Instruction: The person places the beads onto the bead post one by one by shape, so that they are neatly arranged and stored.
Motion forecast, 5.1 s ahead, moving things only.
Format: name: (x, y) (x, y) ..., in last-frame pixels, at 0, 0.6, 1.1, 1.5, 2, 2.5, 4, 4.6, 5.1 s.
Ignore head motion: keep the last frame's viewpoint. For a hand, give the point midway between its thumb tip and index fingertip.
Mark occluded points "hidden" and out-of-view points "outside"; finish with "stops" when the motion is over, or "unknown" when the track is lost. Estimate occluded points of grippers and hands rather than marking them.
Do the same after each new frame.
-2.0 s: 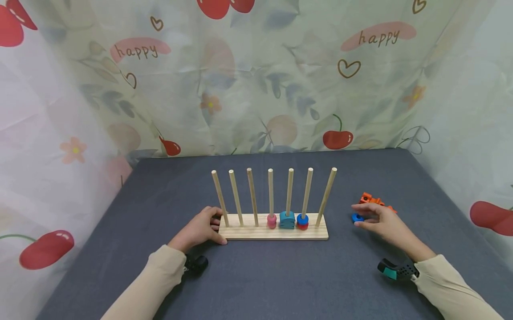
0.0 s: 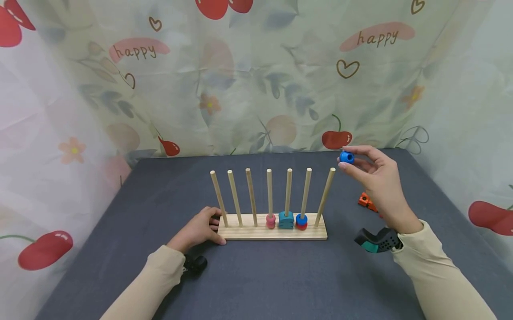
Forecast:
blue round bead: (346, 158) (317, 162) (309, 173) (305, 197) (302, 215) stops
right hand: (339, 157) (313, 162) (302, 174) (299, 196) (297, 213) (297, 214) (367, 185) (356, 196) (356, 188)

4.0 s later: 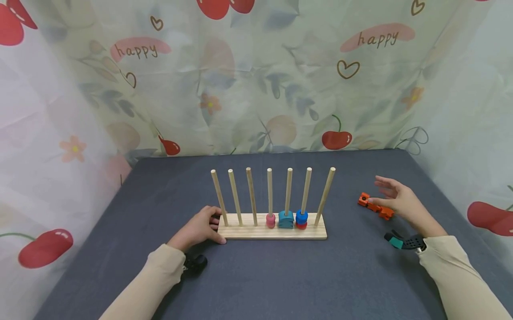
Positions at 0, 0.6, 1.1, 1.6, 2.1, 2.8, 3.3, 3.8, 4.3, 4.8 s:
orange star bead: (364, 199) (364, 199) (364, 190) (366, 178) (360, 170) (355, 161) (347, 159) (349, 155) (346, 155) (339, 161)
right hand: (366, 186) (356, 196) (355, 188) (358, 176) (354, 167) (351, 159) (344, 158) (348, 151) (346, 150) (337, 157)

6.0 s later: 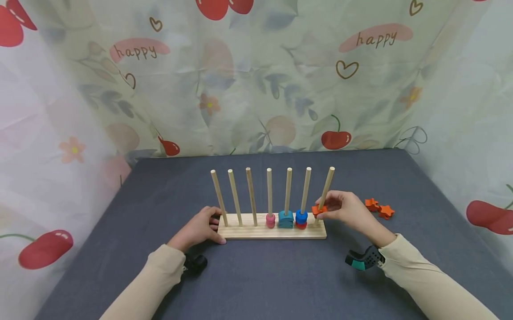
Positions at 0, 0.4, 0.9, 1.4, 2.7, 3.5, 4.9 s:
orange star bead: (319, 211) (316, 220) stops
orange star bead: (372, 204) (372, 204) (372, 204) (372, 204) (370, 204) (370, 202) (352, 163)
right hand: (314, 209) (311, 219) (312, 219) (312, 215) (365, 198) (364, 200) (350, 161)

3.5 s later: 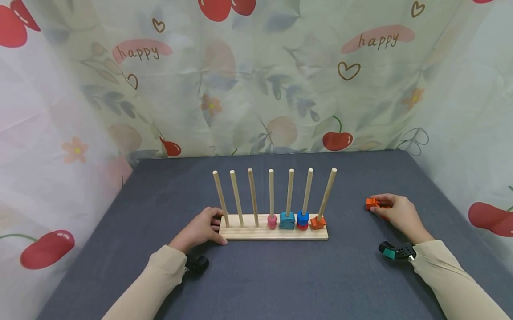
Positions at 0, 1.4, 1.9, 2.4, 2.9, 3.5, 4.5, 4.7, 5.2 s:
orange star bead: (372, 204) (354, 164) (344, 161) (337, 166) (333, 173) (325, 200) (319, 216) stops
right hand: (366, 201) (352, 162) (343, 160) (336, 165) (329, 172) (323, 201) (316, 219) (315, 219) (326, 208)

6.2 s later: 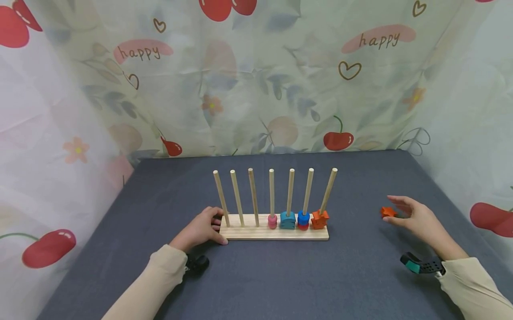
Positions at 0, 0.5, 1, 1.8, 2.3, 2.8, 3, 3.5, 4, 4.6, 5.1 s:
orange star bead: (389, 212) (388, 212) (387, 210) (376, 191) (363, 184) (359, 173) (358, 168) (355, 162) (350, 162) (341, 164) (334, 170)
right hand: (378, 206) (380, 210) (380, 208) (366, 189) (355, 182) (352, 170) (351, 166) (349, 163) (346, 162) (336, 162) (328, 170)

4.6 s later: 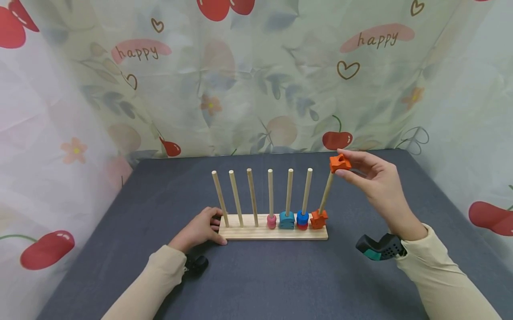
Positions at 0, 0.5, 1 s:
orange star bead: (340, 164) (333, 170) (325, 194)
right hand: (335, 162) (326, 170) (319, 195)

